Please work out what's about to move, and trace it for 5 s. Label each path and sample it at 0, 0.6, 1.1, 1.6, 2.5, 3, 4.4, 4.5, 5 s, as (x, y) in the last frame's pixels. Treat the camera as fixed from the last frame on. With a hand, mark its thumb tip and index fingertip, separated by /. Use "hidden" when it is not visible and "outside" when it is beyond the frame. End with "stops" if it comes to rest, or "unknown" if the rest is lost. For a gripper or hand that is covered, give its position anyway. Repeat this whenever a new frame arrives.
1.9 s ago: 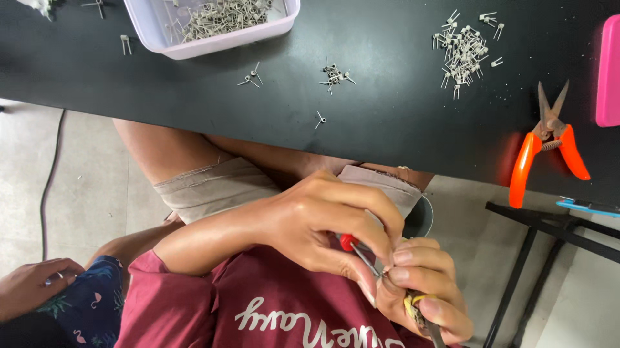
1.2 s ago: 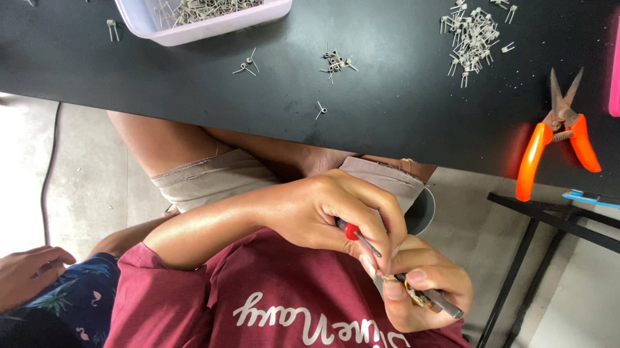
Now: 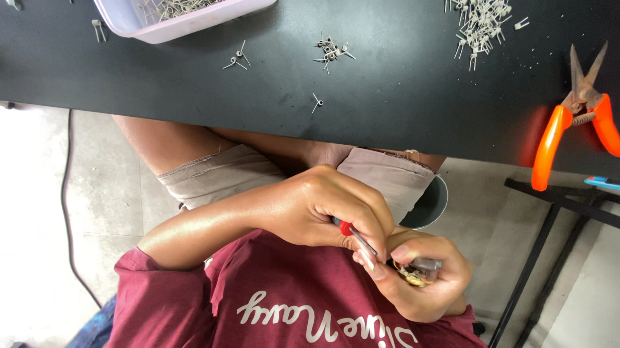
small screwdriver with red and black handle: (346, 228) (358, 191) (332, 173) (302, 204) (298, 190) (304, 194) (332, 197) (332, 193) (344, 170)
pliers with yellow wrapped handles: (416, 272) (385, 210) (361, 207) (368, 218) (368, 218) (368, 218) (368, 218) (368, 218) (357, 216)
small metal torsion spring: hidden hidden hidden hidden hidden hidden (383, 206) (385, 207) (392, 172)
left hand: (366, 255)/(381, 260) (396, 182)/(414, 186) (372, 180)/(391, 170) (335, 212)/(349, 208) (324, 193)/(338, 190) (330, 197)/(343, 196) (370, 207)/(368, 191) (375, 206)/(371, 193) (379, 170)/(380, 173)
right hand: (367, 263)/(399, 257) (369, 208)/(370, 202) (358, 216)/(364, 202) (362, 106)/(356, 95) (411, 85)/(389, 70) (376, 95)/(357, 83) (390, 206)/(384, 197) (398, 205)/(383, 194) (369, 220)/(356, 198)

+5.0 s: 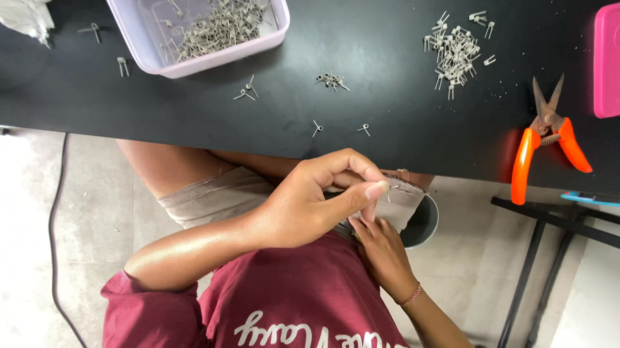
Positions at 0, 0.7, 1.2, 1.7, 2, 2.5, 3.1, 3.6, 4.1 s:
small screwdriver with red and black handle: (347, 189) (339, 196) (340, 195) (341, 189) (329, 196) (333, 201) (333, 199) hidden hidden
pliers with yellow wrapped handles: (355, 235) (410, 230) (408, 228) (398, 233) (399, 229) (399, 230) (398, 229) (404, 229) (404, 233)
small metal torsion spring: (389, 189) (383, 189) (388, 189) (372, 187) (376, 197) (380, 192) (384, 191) (388, 181) (388, 183)
left hand: (378, 188)/(379, 191) (370, 191)/(373, 194) (374, 193)/(379, 190) (346, 191)/(373, 185) (361, 197)/(360, 200) (363, 194)/(380, 188) (365, 194)/(382, 188) (375, 180)/(382, 164) (379, 189)/(378, 168)
right hand: (365, 239)/(352, 217) (411, 239)/(429, 229) (406, 239)/(424, 236) (398, 244)/(416, 238) (407, 240)/(422, 228) (405, 242)/(420, 234) (403, 239)/(419, 235) (403, 238)/(425, 239) (403, 241)/(425, 242)

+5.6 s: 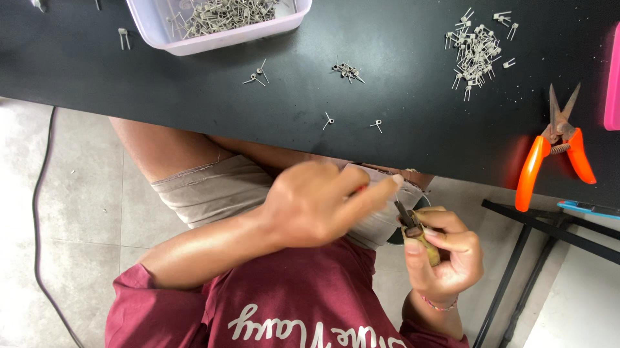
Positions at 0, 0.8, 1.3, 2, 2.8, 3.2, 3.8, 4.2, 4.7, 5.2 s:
small screwdriver with red and black handle: (360, 189) (365, 184) hidden hidden (364, 187) (362, 186) (360, 203) hidden hidden hidden
pliers with yellow wrapped handles: (415, 233) (414, 229) (414, 232) (414, 230) (415, 242) (416, 241) (416, 251) (429, 259) (409, 263) (406, 257)
small metal torsion spring: (398, 188) (400, 185) (403, 192) (403, 189) (405, 197) (404, 197) (400, 213) (404, 255) (384, 255) (372, 253)
left hand: (373, 190)/(392, 181) (372, 184)/(399, 174) (391, 201)/(395, 190) (388, 202)/(392, 187) (393, 191)/(396, 189) (391, 189)/(394, 192) (387, 215)/(395, 204) (393, 256)/(401, 250) (377, 241)/(378, 247) (374, 236)/(375, 245)
right hand: (412, 243)/(433, 241) (411, 240)/(432, 236) (413, 239)/(435, 239) (413, 236)/(434, 237) (415, 250)/(435, 249) (415, 249)/(435, 248) (424, 258)/(436, 256) (437, 272)/(444, 255) (414, 284)/(429, 273) (410, 279)/(418, 266)

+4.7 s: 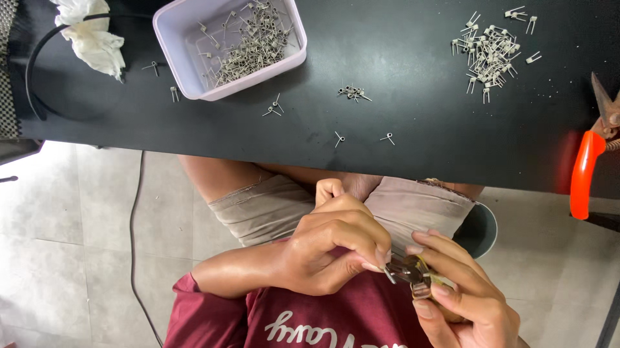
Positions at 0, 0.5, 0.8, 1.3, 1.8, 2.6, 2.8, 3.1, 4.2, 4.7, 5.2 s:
small screwdriver with red and black handle: hidden hidden (361, 239) (344, 241) (341, 240) (350, 219) (351, 219) (355, 221) (346, 231) (346, 259) (350, 243)
pliers with yellow wrapped handles: (419, 278) (425, 271) (426, 265) (420, 241) (418, 274) (410, 264) (410, 263) (404, 266) (418, 277) (406, 323) (402, 329)
small metal torsion spring: (387, 270) (382, 268) (387, 267) (385, 267) (400, 267) (411, 233) (414, 233) (415, 236) hidden hidden (389, 280)
left hand: (372, 255)/(377, 261) (374, 250)/(377, 260) (372, 257)/(381, 262) (374, 258)/(388, 234) (371, 262)/(369, 265) (377, 224)/(375, 229) (379, 225)/(378, 232) (382, 228)/(376, 232) (374, 243)/(372, 250) (358, 298)/(368, 278) (350, 302)/(374, 265)
right hand: (427, 300)/(440, 289) (431, 297)/(437, 283) (438, 290)/(441, 273) (435, 256)/(450, 245) (440, 289)/(451, 275) (428, 285)/(452, 275) (427, 283)/(450, 277) (421, 289)/(444, 277) (439, 290)/(453, 279) (392, 327)/(429, 323) (397, 301)/(426, 326)

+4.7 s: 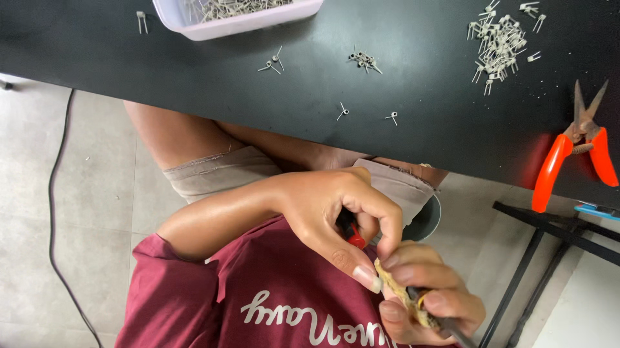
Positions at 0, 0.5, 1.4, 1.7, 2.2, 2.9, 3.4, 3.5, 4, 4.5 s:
small screwdriver with red and black handle: (356, 239) (362, 222) (369, 239) (371, 227) (368, 233) (353, 231) (471, 114) (486, 101) (343, 163) (367, 186)
pliers with yellow wrapped handles: (422, 305) (421, 312) (428, 304) (433, 287) (422, 283) (421, 235) (391, 241) (385, 243) (390, 232) (390, 232)
small metal torsion spring: hidden (389, 260) (391, 283) (391, 266) hidden hidden hidden hidden hidden hidden
small metal torsion spring: (392, 116) (392, 116) (392, 116) (392, 116) (392, 116) (392, 116) (392, 116) (392, 116) (392, 116) (412, 193)
left hand: (372, 280)/(378, 259) (363, 284)/(384, 246) (385, 270)/(397, 275) (388, 264)/(409, 258) (386, 268)/(403, 264) (393, 256)/(406, 245) (517, 134)/(536, 106) (535, 115)/(574, 65) (387, 167)/(401, 145) (395, 197)/(394, 178)
right hand: (387, 307)/(431, 304) (393, 282)/(431, 307) (394, 287)/(424, 294) (403, 278)/(428, 273) (386, 279)/(418, 271) (385, 234)/(402, 219) (353, 226)/(360, 205) (361, 225)/(361, 212) (402, 117)/(405, 103) (424, 195)/(421, 190)

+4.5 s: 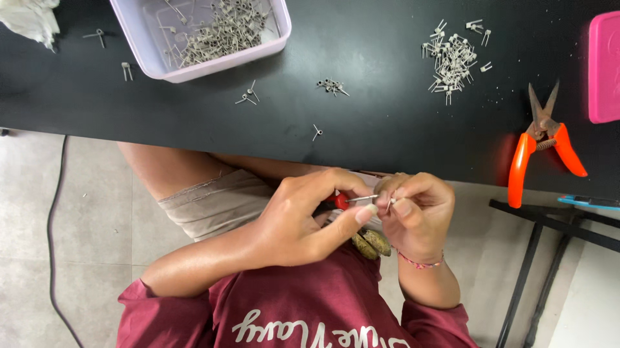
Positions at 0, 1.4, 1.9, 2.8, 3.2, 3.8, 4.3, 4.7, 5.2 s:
small screwdriver with red and black handle: (342, 201) (343, 197) (340, 202) (330, 197) (325, 195) (332, 207) stops
pliers with yellow wrapped handles: (366, 240) (358, 241) (411, 239) (395, 230) (391, 236) (395, 233) (396, 235) stops
small metal torsion spring: (391, 202) (383, 203) (389, 197) (382, 187) (369, 194) (380, 197) (383, 203) stops
left hand: (368, 209)/(366, 192) (378, 192)/(374, 212) (380, 196)/(379, 202) (351, 199)/(385, 172) (359, 195)/(365, 198) (362, 200)/(374, 196) (367, 205)/(375, 204) stops
right hand: (399, 204)/(397, 199) (360, 251)/(355, 224) (418, 250)/(434, 235) (398, 240)/(416, 239) (403, 247)/(413, 239) (397, 246)/(415, 240) (406, 247)/(418, 238) (402, 246)/(414, 237) (396, 249)/(413, 242)

